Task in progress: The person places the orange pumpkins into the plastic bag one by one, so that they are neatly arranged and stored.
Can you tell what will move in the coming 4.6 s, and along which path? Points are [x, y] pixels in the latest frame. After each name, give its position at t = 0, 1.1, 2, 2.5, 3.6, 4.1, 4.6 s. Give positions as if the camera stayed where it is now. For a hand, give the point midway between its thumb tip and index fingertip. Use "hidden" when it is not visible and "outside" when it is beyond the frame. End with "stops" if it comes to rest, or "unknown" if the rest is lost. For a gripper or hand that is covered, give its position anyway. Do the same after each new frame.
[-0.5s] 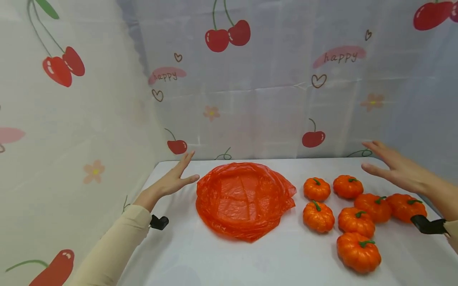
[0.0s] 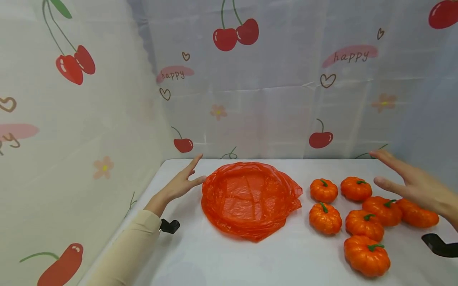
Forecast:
left hand: [206, 167] [211, 184] [213, 188] [213, 190] stops
right hand: [373, 165] [377, 198] [376, 230] [374, 240] [374, 260] [373, 258] unknown

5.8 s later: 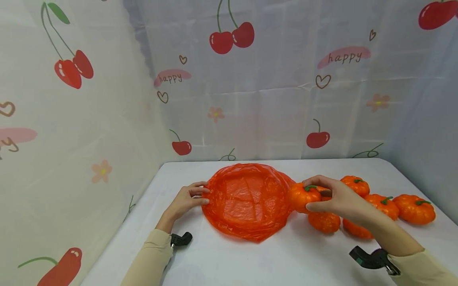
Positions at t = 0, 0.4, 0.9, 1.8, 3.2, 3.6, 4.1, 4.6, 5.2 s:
small orange pumpkin: [304, 198] [285, 188] [261, 174] [244, 171] [233, 182] stops
right hand: [305, 195] [286, 187] [262, 173] [244, 170] [233, 183] [233, 182] [236, 174] [247, 179] [270, 179]

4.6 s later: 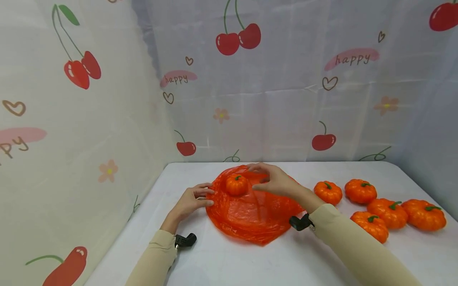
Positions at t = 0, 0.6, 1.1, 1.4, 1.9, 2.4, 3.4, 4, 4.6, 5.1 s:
right hand: [251, 180] [275, 181] [305, 185] [329, 185] [364, 181] [388, 178] [413, 192] [413, 203] unknown

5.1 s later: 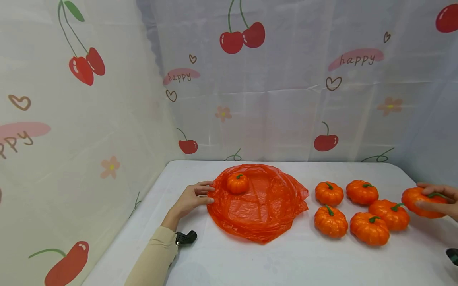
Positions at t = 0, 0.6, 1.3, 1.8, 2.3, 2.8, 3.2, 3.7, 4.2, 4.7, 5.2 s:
small orange pumpkin: hidden [406, 186] [355, 173] [326, 171] [307, 171] [292, 170] [281, 172] [264, 177] [259, 183] stops

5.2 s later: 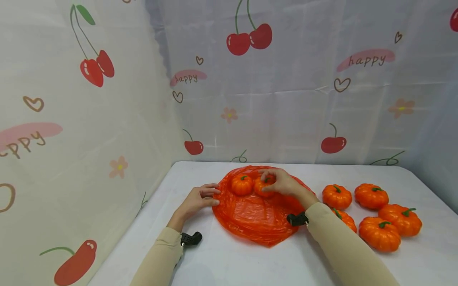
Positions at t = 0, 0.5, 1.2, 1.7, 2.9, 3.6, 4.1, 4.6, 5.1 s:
right hand: [264, 186] [267, 185] [283, 190] [302, 191] [359, 194] [392, 198] [395, 210] [396, 214] [400, 221]

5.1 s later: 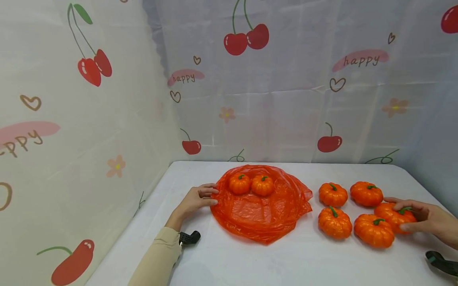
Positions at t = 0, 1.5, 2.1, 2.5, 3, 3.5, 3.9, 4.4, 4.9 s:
small orange pumpkin: [395, 218] [392, 198] [366, 190] [336, 180] [306, 176] [287, 180] [285, 185] stops
right hand: [394, 218] [389, 195] [362, 186] [335, 178] [304, 174] [284, 178] [281, 181] [282, 187] [284, 184]

